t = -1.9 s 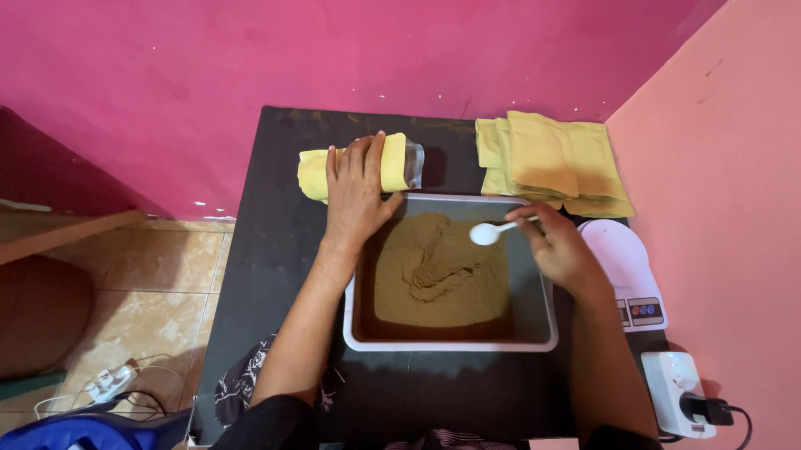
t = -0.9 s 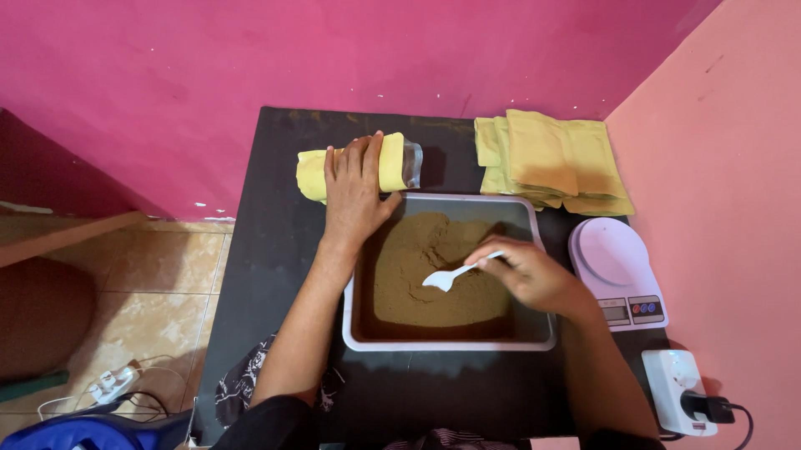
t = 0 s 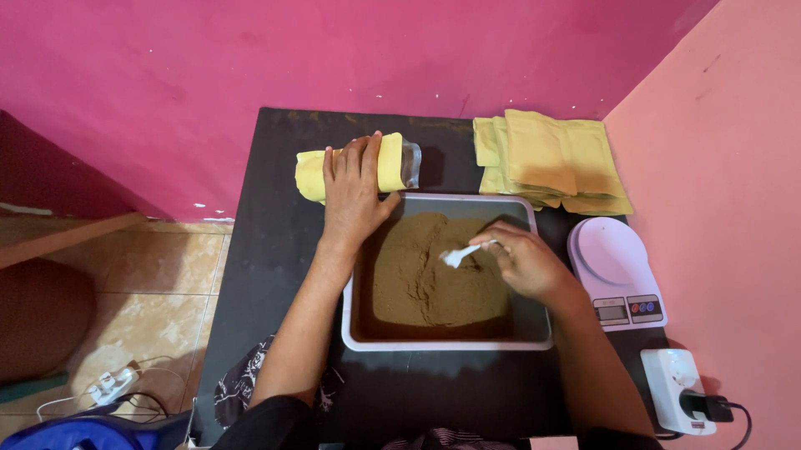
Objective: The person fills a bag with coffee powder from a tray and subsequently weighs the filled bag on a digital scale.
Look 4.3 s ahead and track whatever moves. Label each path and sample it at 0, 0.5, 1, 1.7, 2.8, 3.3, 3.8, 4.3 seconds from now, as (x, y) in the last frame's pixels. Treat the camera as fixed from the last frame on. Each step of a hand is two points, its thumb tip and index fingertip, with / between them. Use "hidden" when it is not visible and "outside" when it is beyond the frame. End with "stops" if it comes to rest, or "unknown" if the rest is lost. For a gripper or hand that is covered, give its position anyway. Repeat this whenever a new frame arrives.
white plastic spoon: (471, 250) (500, 262) (444, 255) (485, 234) (480, 243) (482, 236) (488, 217) (471, 245)
right hand: (483, 248)/(471, 247) (503, 256)/(495, 252) (471, 259)/(458, 254) (507, 232)/(494, 227) (496, 237)/(483, 227) (505, 226)/(494, 204) (514, 218)/(505, 194) (488, 243)/(471, 211)

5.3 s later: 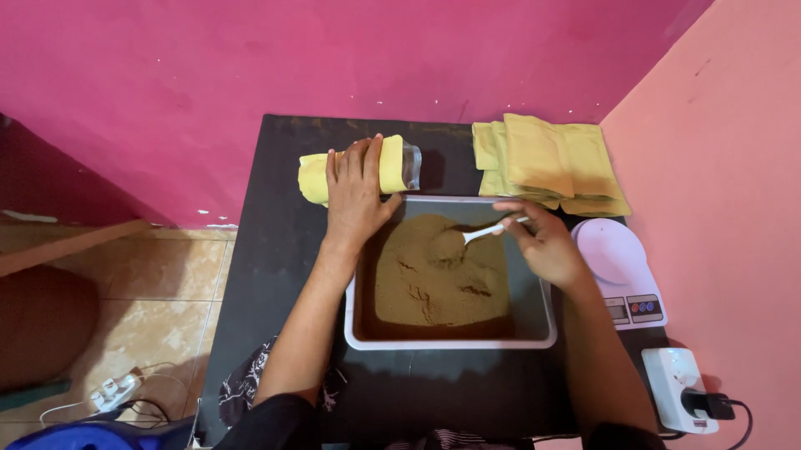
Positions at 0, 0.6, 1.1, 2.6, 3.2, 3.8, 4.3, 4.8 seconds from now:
yellow foil-lined pouch: (359, 169) (357, 159) (338, 149) (345, 206) (346, 211) stops
white plastic spoon: (481, 233) (476, 236) (468, 220) (473, 227) (483, 258) (488, 261) (456, 243) (472, 229)
left hand: (395, 198)/(379, 138) (395, 189)/(377, 128) (392, 169)/(327, 108) (396, 230)/(368, 166) (399, 234)/(370, 168) stops
right hand: (510, 226)/(494, 208) (501, 229)/(482, 213) (509, 225)/(480, 221) (512, 235)/(495, 222) (510, 244)/(491, 237) (516, 245)/(495, 241) (482, 245)/(478, 241) (509, 233)/(501, 232)

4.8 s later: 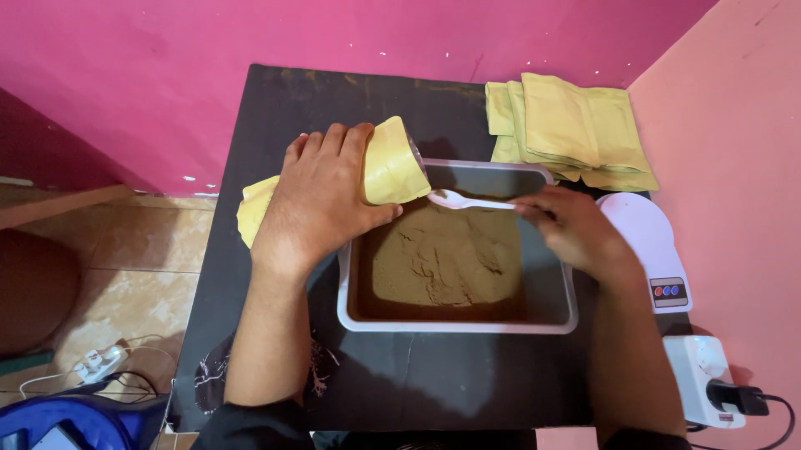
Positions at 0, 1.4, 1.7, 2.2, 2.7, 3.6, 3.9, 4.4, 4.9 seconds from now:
white plastic spoon: (479, 204) (517, 225) (484, 229) (503, 203) (499, 209) (517, 201) (493, 221) (503, 205) (516, 198)
left hand: (401, 210)/(368, 128) (385, 209)/(352, 129) (392, 219)/(370, 140) stops
right hand: (523, 210)/(513, 209) (559, 222)/(548, 223) (506, 229)/(501, 226) (540, 209)/(536, 200) (531, 210)/(524, 208) (547, 203)/(544, 202) (511, 217)/(514, 215) (526, 202)/(528, 203) (544, 196)/(547, 194)

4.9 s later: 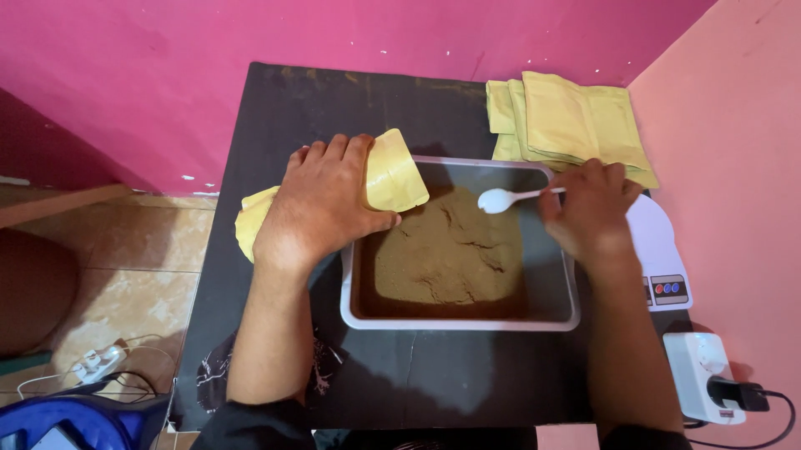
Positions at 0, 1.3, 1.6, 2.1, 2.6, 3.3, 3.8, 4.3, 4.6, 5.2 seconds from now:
yellow foil-lined pouch: (335, 191) (345, 200) (350, 192) (377, 193) (432, 167) (408, 158) (370, 191) (410, 193) (424, 167) (404, 150)
white plastic spoon: (519, 196) (481, 222) (488, 220) (498, 207) (587, 162) (482, 225) (504, 212) (507, 197) (564, 162) (490, 238)
left hand: (396, 220)/(370, 142) (403, 235)/(394, 158) (399, 240)/(405, 162) (418, 240)/(434, 169) (472, 210)/(453, 123) (438, 204)/(416, 111) (423, 232)/(410, 163) (458, 243)/(452, 162) (460, 212)/(445, 127) (435, 190)/(407, 106)
right hand: (547, 194)/(550, 193) (499, 220)/(503, 215) (509, 214)/(513, 211) (523, 207)/(528, 202) (629, 176)/(639, 175) (502, 217)/(494, 231) (530, 206)/(526, 213) (525, 202)/(524, 198) (603, 172)/(612, 169) (510, 231)/(505, 238)

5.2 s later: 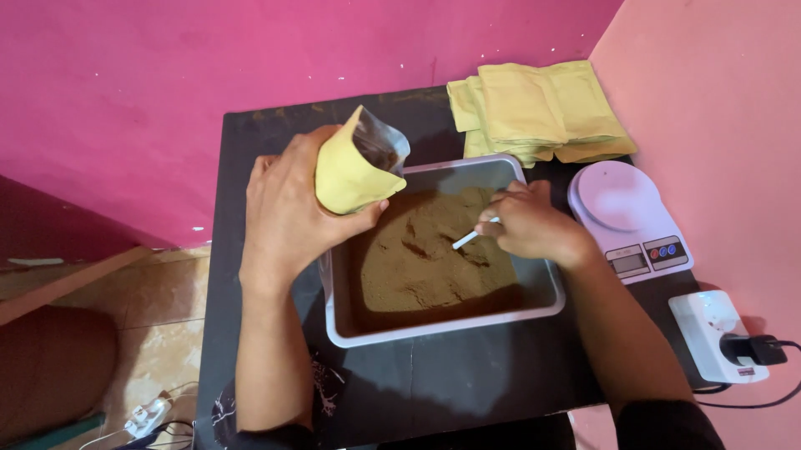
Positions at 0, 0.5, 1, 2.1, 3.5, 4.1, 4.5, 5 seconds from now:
yellow foil-lined pouch: (343, 176) (337, 217) (369, 216) (349, 178) (383, 187) (324, 165) (338, 188) (353, 213)
white plastic spoon: (468, 238) (478, 214) (466, 200) (460, 221) (491, 164) (490, 211) (456, 241) (478, 212)
left hand: (381, 208)/(338, 136) (394, 243)/(367, 186) (427, 252)/(405, 181) (386, 205)/(340, 140) (435, 219)/(400, 148) (344, 180)/(329, 144) (375, 211)/(327, 132) (387, 237)/(366, 188)
right hand: (485, 227)/(484, 235) (502, 203)/(504, 208) (488, 200)/(490, 195) (481, 208)/(472, 222) (546, 166)/(545, 164) (522, 199)/(514, 210) (470, 228)/(470, 240) (504, 199)/(501, 210)

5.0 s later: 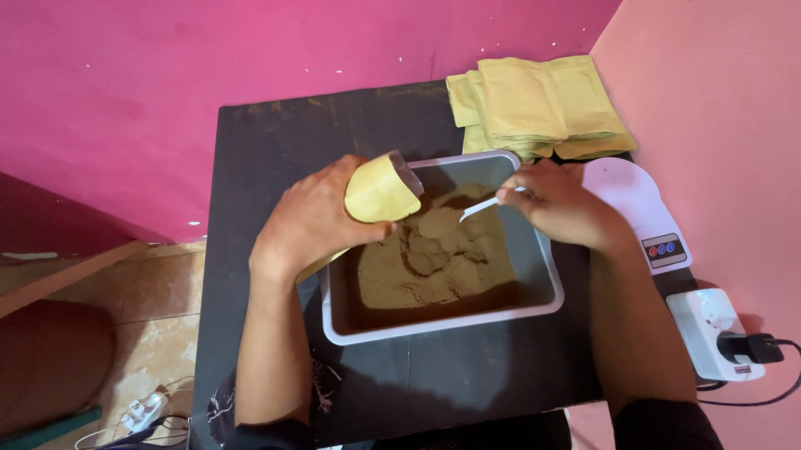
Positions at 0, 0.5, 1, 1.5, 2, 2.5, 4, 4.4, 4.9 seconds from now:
yellow foil-lined pouch: (354, 209) (352, 223) (378, 200) (383, 183) (298, 167) (256, 165) (362, 212) (362, 186) (352, 198)
white plastic spoon: (479, 207) (496, 195) (468, 185) (521, 144) (466, 185) (455, 228) (467, 188) (504, 203) (464, 248)
left hand: (388, 232)/(366, 183) (411, 257)/(394, 191) (428, 238)/(412, 162) (422, 202)/(365, 128) (351, 189)/(321, 196) (316, 179)/(258, 155) (414, 246)/(400, 174) (397, 214)/(366, 145) (383, 226)/(352, 153)
right hand: (506, 195)/(502, 206) (525, 189)/(524, 197) (503, 183)/(500, 182) (573, 139)/(574, 140) (493, 179)/(496, 180) (476, 217)/(480, 223) (510, 182)/(506, 181) (545, 183)/(536, 193) (472, 228)/(478, 239)

